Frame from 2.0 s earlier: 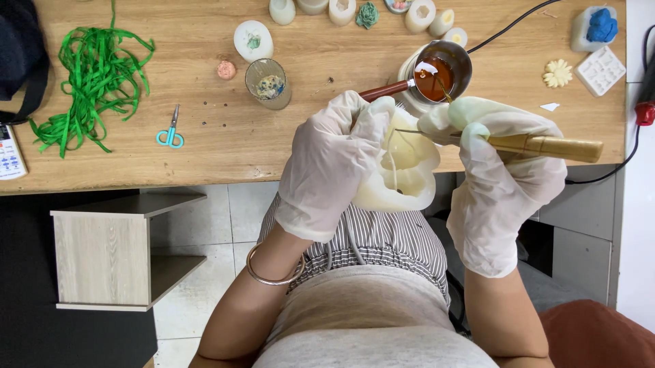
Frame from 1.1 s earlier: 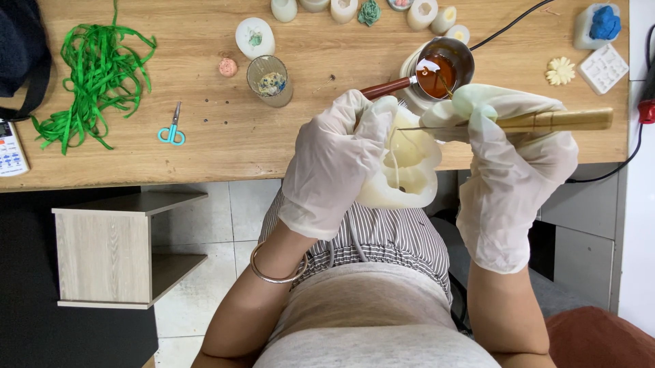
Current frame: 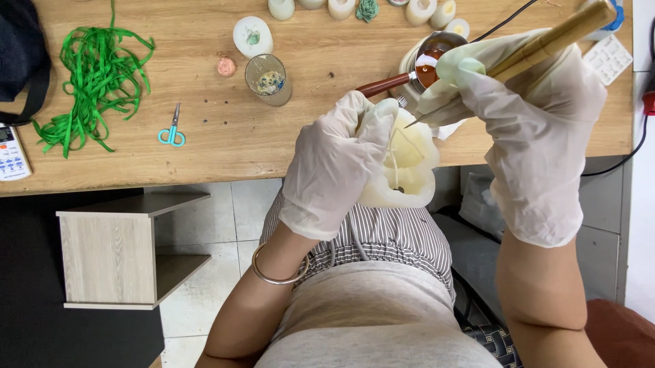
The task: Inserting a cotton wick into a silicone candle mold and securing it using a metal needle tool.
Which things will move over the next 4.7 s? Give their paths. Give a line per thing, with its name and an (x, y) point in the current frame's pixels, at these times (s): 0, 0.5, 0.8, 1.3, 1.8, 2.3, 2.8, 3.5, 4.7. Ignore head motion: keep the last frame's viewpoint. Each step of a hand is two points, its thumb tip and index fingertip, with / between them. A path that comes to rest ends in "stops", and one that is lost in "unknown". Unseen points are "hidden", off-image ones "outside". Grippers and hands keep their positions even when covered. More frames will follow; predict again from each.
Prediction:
metal needle tool with wooden handle: (504, 70) (486, 72) (483, 72) (477, 69) (476, 70) (481, 73) (472, 73) (456, 73) (457, 68)
left hand: (393, 111)/(382, 130) (396, 113)/(387, 122) (397, 110)/(382, 130) (395, 110)/(379, 130) (394, 112)/(381, 130) (392, 111)/(383, 129) (393, 113)/(382, 129) (397, 127)/(386, 129) (391, 112)/(381, 141)
right hand: (465, 70)/(477, 58) (445, 77)/(453, 62) (441, 76)/(446, 66) (436, 76)/(445, 60) (437, 73)/(437, 64) (438, 74)/(437, 64) (430, 74)/(432, 64) (417, 80)/(432, 60) (431, 59)/(440, 52)

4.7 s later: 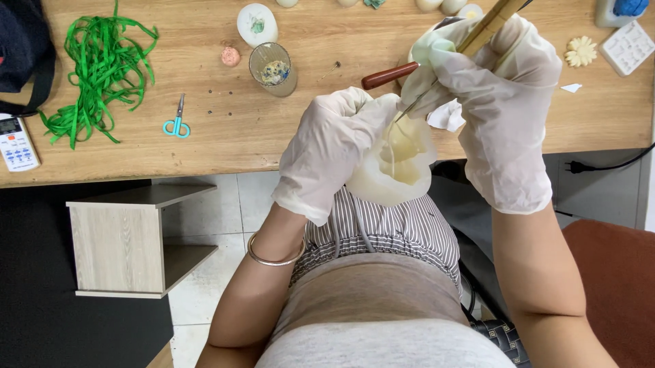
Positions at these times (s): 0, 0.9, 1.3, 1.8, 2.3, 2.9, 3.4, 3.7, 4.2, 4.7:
metal needle tool with wooden handle: (463, 51) (464, 65) (477, 78) (497, 57) (477, 53) (504, 56) (501, 53) (497, 55) (497, 56) (504, 55)
cotton wick with metal tab: (391, 150) (398, 145) (399, 145) (394, 146) (389, 143) (406, 148) (404, 148) (401, 146) stops
left hand: (393, 100)/(383, 130) (388, 108)/(384, 127) (389, 108)/(389, 120) (393, 110)/(385, 124) (386, 122)/(388, 121) (395, 118)/(405, 116) (396, 116)/(409, 115) (388, 112)/(402, 112) stops
right hand: (435, 41)/(444, 33) (428, 65)/(436, 52) (434, 76)/(446, 54) (473, 57)/(485, 43) (453, 45)/(462, 36) (484, 50)/(492, 46) (484, 46)/(492, 47) (481, 47)/(489, 46) (482, 45)/(489, 46) (495, 32)/(494, 32)

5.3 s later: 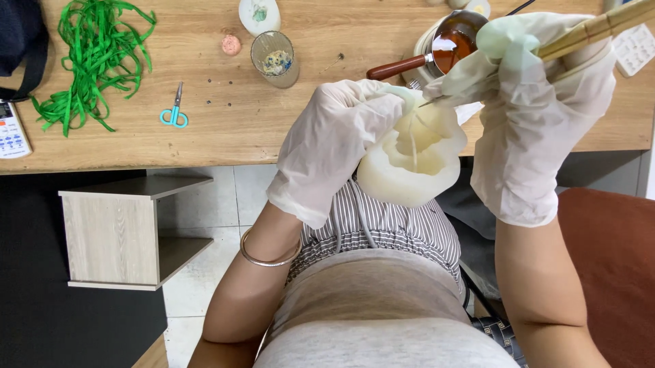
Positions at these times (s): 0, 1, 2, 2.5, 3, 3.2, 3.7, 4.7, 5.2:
translucent white silicone candle mold: (411, 149) (408, 150) (411, 152) (413, 151) (406, 153) (404, 153) (404, 156) (419, 163) (431, 167)
metal needle tool with wooden handle: (538, 53) (524, 49) (517, 54) (507, 54) (473, 92) (460, 106) (465, 164) (474, 215) (547, 169)
cotton wick with metal tab: (412, 138) (412, 137) (412, 138) (412, 138) (406, 135) (404, 139) (408, 142) (421, 153) (430, 166)
left hand: (399, 98)/(411, 101) (400, 104)/(412, 108) (401, 104)/(412, 107) (402, 105)/(415, 106) (398, 109)/(410, 107) (397, 109)/(407, 109) (392, 113)/(403, 115) (416, 123)/(417, 122) (409, 121)/(420, 129)
right hand: (515, 56)/(514, 59) (505, 52)/(502, 50) (496, 43)/(507, 34) (485, 51)/(495, 46) (448, 98)/(453, 87) (435, 104)/(438, 89) (431, 141)/(424, 132) (443, 193)/(434, 169) (528, 170)/(545, 153)

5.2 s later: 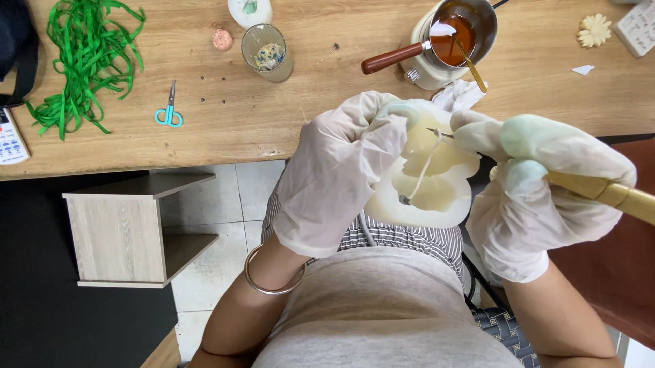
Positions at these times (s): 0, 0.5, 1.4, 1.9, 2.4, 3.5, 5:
translucent white silicone candle mold: (425, 169) (375, 162) (346, 166) (329, 147) (338, 126) (367, 125) (317, 97)
metal needle tool with wooden handle: (548, 174) (498, 93) (412, 69) (381, 100) (377, 74) (366, 59) (366, 59)
cotton wick with metal tab: (424, 168) (389, 137) (346, 101) (315, 101) (310, 104) (305, 80) (311, 88)
left hand: (400, 121)/(413, 128) (365, 136)/(374, 133) (348, 108)/(373, 105) (324, 91)/(335, 97) (312, 83)/(316, 91) (334, 90)/(340, 82) (292, 73)/(293, 84)
right hand: (528, 173)/(547, 153) (487, 80)/(485, 72) (396, 66)/(392, 58) (373, 112)/(373, 105) (367, 91)/(382, 77) (392, 78)/(382, 82) (307, 106)/(323, 101)

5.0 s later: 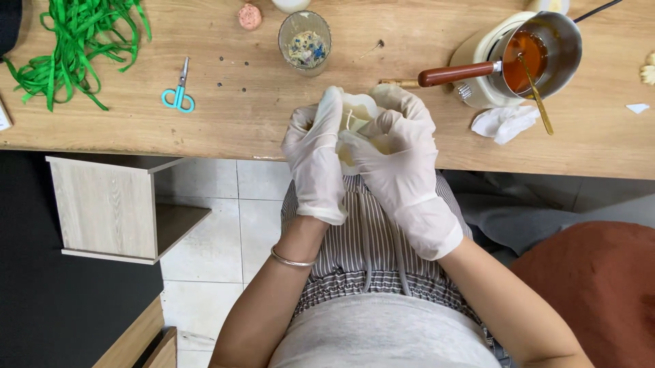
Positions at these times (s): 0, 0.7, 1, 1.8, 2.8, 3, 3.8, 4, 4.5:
translucent white silicone candle mold: (356, 131) (345, 144) (352, 149) (400, 176) (404, 185) (406, 186) (404, 185) (404, 186) (412, 195)
metal needle tool with wooden handle: (411, 83) (406, 90) (426, 139) (488, 172) (486, 163) (486, 165) (479, 168) (478, 166) (501, 181)
cotton wick with metal tab: (350, 120) (339, 141) (346, 148) (390, 173) (396, 180) (397, 182) (415, 174) (414, 174) (424, 170)
left hand: (332, 100)/(330, 111) (318, 112)/(319, 121) (327, 106)/(331, 120) (393, 123)/(375, 152) (400, 133)/(379, 160) (401, 132)/(380, 158) (399, 133)/(378, 159) (401, 135)/(378, 161) (417, 149)/(401, 163)
right hand: (343, 140)/(363, 137) (415, 105)/(412, 84) (410, 129)/(428, 126) (524, 170)/(507, 161) (507, 148)/(503, 151) (504, 149)/(495, 154) (490, 161)/(481, 151) (490, 156)/(484, 155) (494, 157)/(482, 157)

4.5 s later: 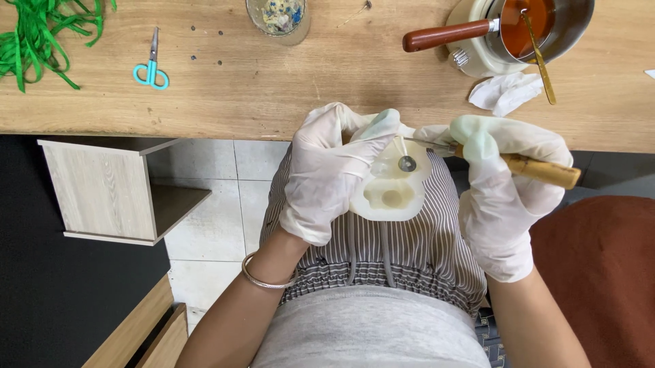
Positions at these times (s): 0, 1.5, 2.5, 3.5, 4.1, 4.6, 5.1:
translucent white silicone candle mold: (391, 176) (394, 163) (328, 142) (330, 173) (343, 188) (349, 193) (327, 183)
metal needle tool with wooden handle: (489, 158) (421, 199) (396, 95) (383, 88) stops
cotton wick with metal tab: (402, 148) (406, 128) (328, 103) (334, 130) (339, 167) (361, 157) (336, 132)
left hand: (395, 124)/(380, 141) (401, 176)/(374, 142) (312, 143)/(302, 114) (327, 157)/(316, 127) (343, 168)/(330, 143) (347, 174)/(342, 151) (327, 166)/(317, 142)
right hand: (479, 130)/(467, 131) (410, 202)/(402, 194) (386, 114)/(389, 100) (346, 137)/(344, 129) (347, 132)/(353, 130) (349, 171)/(373, 163) (455, 89)/(433, 90)

